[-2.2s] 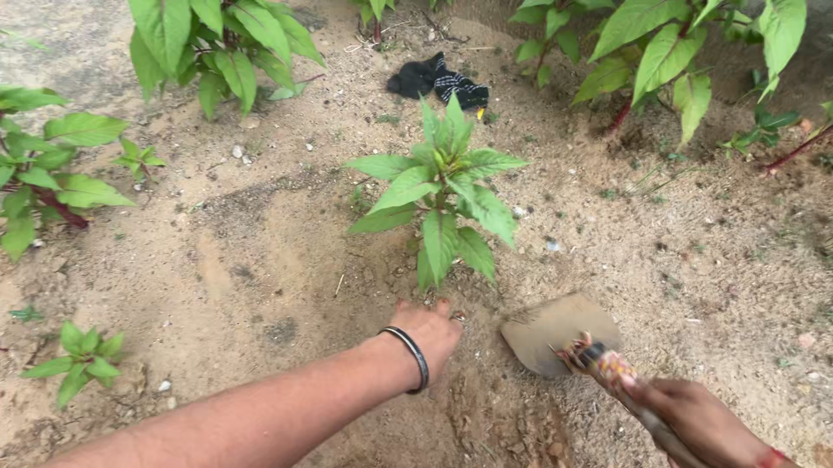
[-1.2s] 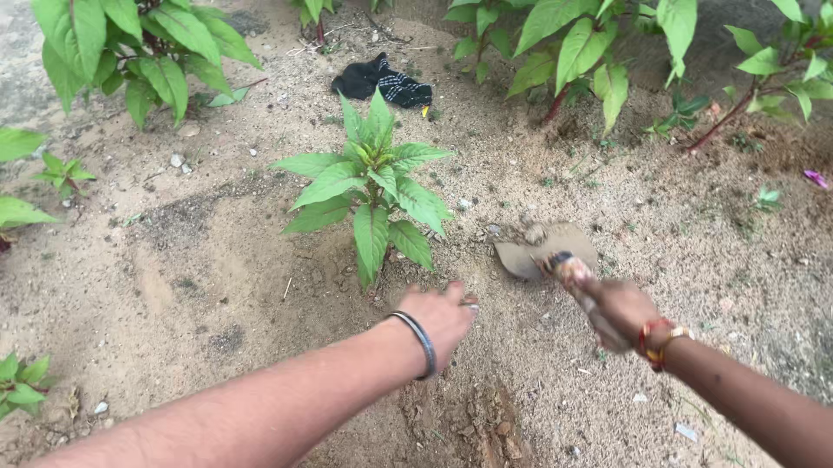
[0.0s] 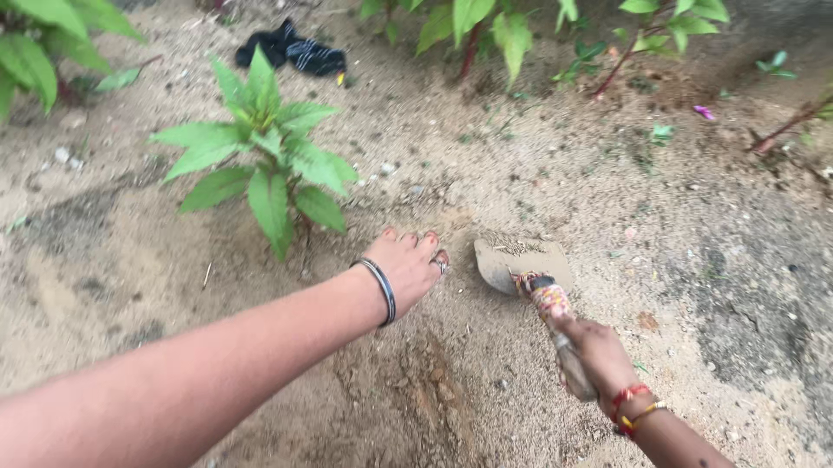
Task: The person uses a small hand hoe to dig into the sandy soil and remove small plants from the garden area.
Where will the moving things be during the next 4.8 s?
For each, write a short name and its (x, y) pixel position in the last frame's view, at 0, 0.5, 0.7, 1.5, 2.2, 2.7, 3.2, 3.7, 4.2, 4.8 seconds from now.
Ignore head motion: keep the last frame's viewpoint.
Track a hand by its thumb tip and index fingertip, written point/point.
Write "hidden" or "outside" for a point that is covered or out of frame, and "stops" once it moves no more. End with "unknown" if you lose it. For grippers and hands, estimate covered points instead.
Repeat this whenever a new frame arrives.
small hand hoe with string-wrapped wooden handle: (540, 286) (613, 399) (614, 382) (575, 439) (672, 425) (776, 431) outside (738, 460) outside outside
left hand: (410, 289)/(425, 269) (415, 294)/(434, 271) (452, 311)/(469, 289) (586, 344)/(580, 330) (589, 318)/(589, 319) (603, 346)/(604, 345) (646, 369)/(654, 373) (655, 352)/(658, 355) (640, 419)/(638, 423) (649, 418)/(638, 405)
right hand: (561, 322)/(558, 341) (632, 455)/(645, 441) (643, 467)/(649, 441) outside (671, 455)/(670, 464) (773, 465)/outside outside outside outside outside

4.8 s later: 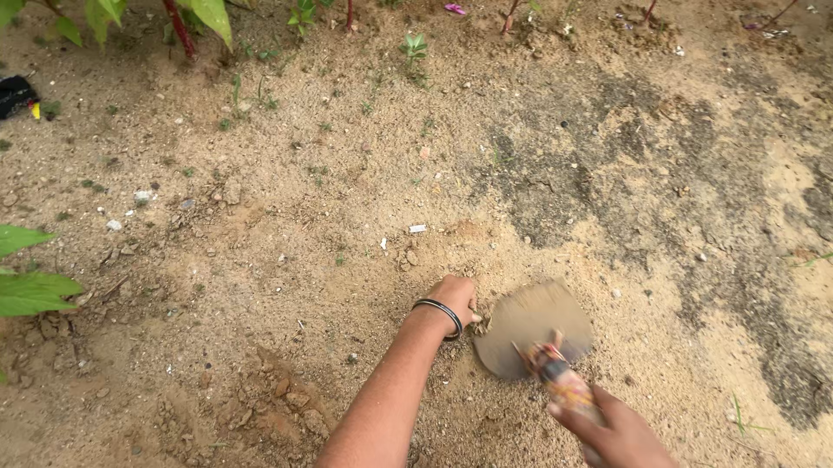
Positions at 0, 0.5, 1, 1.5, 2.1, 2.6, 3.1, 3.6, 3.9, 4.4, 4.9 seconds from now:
small hand hoe with string-wrapped wooden handle: (552, 367) (567, 313) (528, 287) (528, 279) (531, 264) (567, 209) (556, 194) (556, 198) (522, 226) (485, 253) (523, 247)
left hand: (480, 321)/(468, 314) (429, 263)/(423, 266) (420, 257)/(429, 251) (469, 236)/(447, 225) (440, 210)/(443, 206) (494, 183)/(491, 175) (492, 167)/(494, 167) (460, 173)/(462, 176) (422, 191)/(425, 193) (377, 213)/(388, 212) (380, 238)/(373, 249)
right hand: (554, 404)/(574, 401) (574, 371)/(604, 343) (526, 324)/(555, 324) (526, 311)/(543, 324) (532, 295)/(544, 308) (561, 230)/(580, 254) (555, 214)/(569, 234) (559, 221)/(576, 235) (530, 249)/(551, 262) (506, 281)/(521, 287) (535, 277)/(555, 288)

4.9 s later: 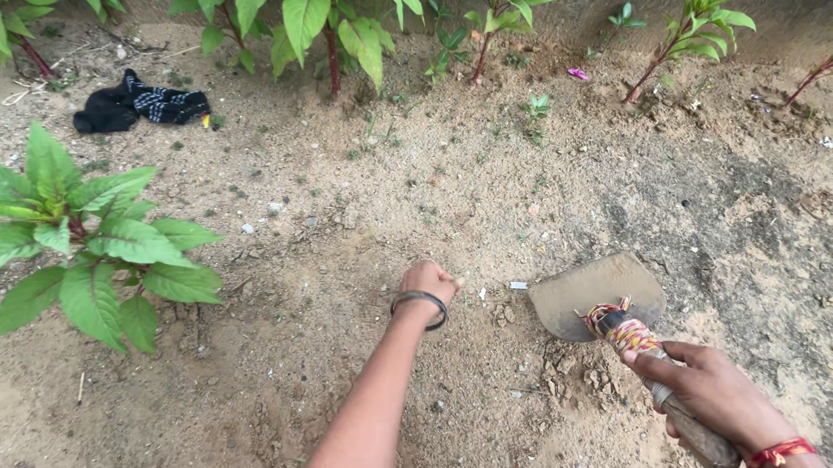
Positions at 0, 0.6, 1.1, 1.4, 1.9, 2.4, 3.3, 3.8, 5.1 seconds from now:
small hand hoe with string-wrapped wooden handle: (617, 324) (532, 350) (498, 358) (489, 342) (537, 364) (590, 297) (574, 313) (561, 315) outside
left hand: (467, 282)/(458, 290) (417, 308)/(418, 308) (427, 304)/(418, 308) (413, 293)/(411, 293) (425, 292)/(429, 289) (497, 255)/(491, 256) (518, 271)/(497, 268) (468, 257)/(461, 260) outside
right hand: (628, 358)/(646, 374) (547, 393)/(562, 383) (504, 391)/(526, 396) (494, 373)/(517, 381) (551, 407)/(567, 409) (592, 330)/(608, 336) (574, 342)/(587, 358) (561, 351)/(571, 355) outside/(292, 441)

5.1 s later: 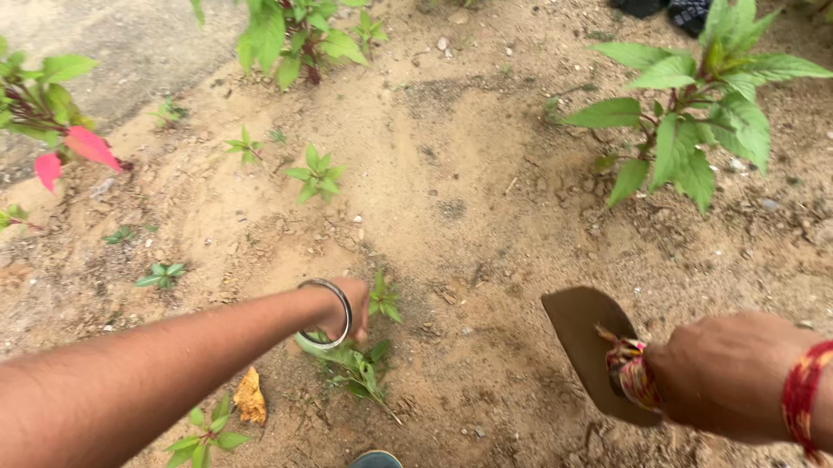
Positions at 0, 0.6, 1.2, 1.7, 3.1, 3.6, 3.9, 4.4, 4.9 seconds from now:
small hand hoe with string-wrapped wooden handle: (625, 371) (713, 367) outside outside outside outside outside outside outside
left hand: (363, 342)/(348, 336) (476, 323)/(523, 293) (736, 290)/(761, 245) (769, 249)/(809, 233) (803, 252)/(793, 240) outside/(826, 270) outside outside outside
right hand: (672, 394)/(704, 394) (776, 409)/(812, 383) outside outside outside outside outside outside outside

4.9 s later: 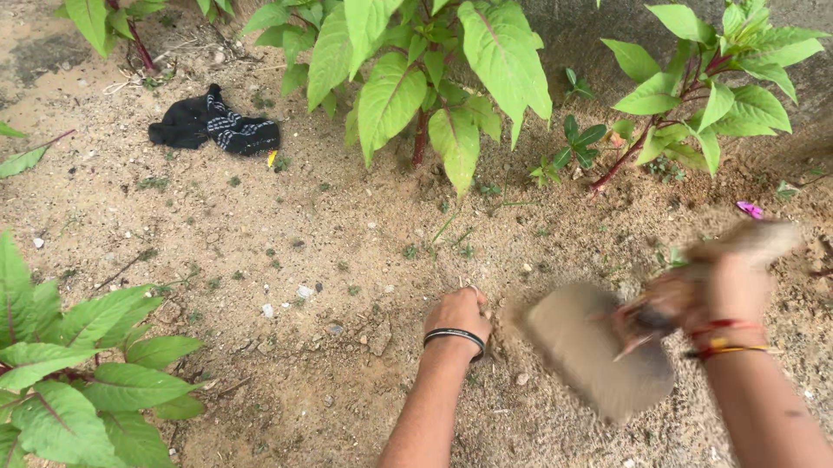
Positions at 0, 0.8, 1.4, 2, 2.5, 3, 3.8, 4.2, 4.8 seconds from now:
small hand hoe with string-wrapped wooden handle: (646, 320) (664, 266) (651, 284) (757, 321) (741, 345) (742, 361) (772, 365) (752, 366) (771, 366)
left hand: (483, 318)/(484, 304) (502, 326)/(500, 309) (515, 312)/(513, 303) (639, 387)/(628, 374) (616, 372)/(623, 371) (617, 357)/(619, 357) (608, 404)/(604, 403) (597, 411)/(594, 405) (601, 355)/(602, 363)
right hand: (696, 243)/(709, 247) (728, 201)/(743, 212) (663, 261)/(671, 253) (764, 256)/(760, 257) (737, 287)/(741, 287) (758, 301)/(776, 305) (775, 298)/(794, 303) (746, 297)/(768, 297) (784, 298)/(799, 306)

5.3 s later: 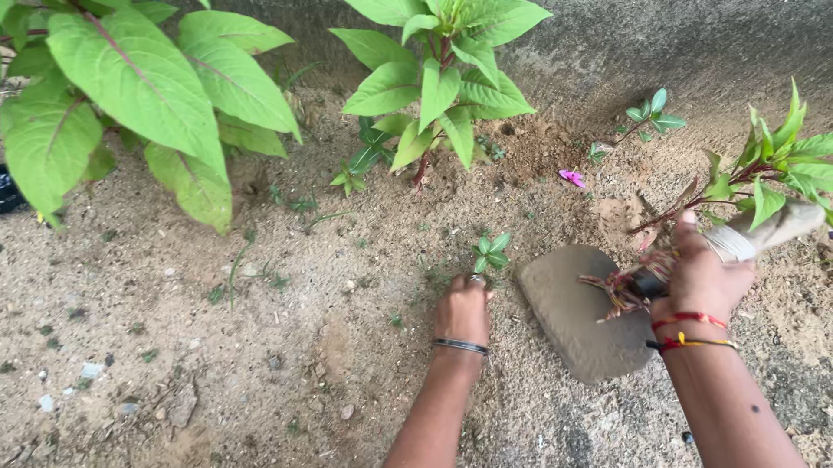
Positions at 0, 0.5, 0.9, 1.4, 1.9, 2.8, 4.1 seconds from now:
small hand hoe with string-wrapped wooden handle: (643, 285) (588, 297) (594, 264) (600, 273) (590, 278) (565, 260) (500, 231)
left hand: (479, 293)/(477, 285) (473, 295)/(477, 291) (467, 303)/(476, 295) (459, 312)/(464, 298) (479, 297)/(462, 277) (469, 288)/(466, 278) (409, 294)/(414, 279)
right hand: (684, 220)/(715, 222) (617, 229)/(630, 232) (606, 196)/(642, 192) (607, 209)/(623, 203) (611, 205)/(645, 206) (567, 212)/(614, 198) (486, 165)/(525, 151)

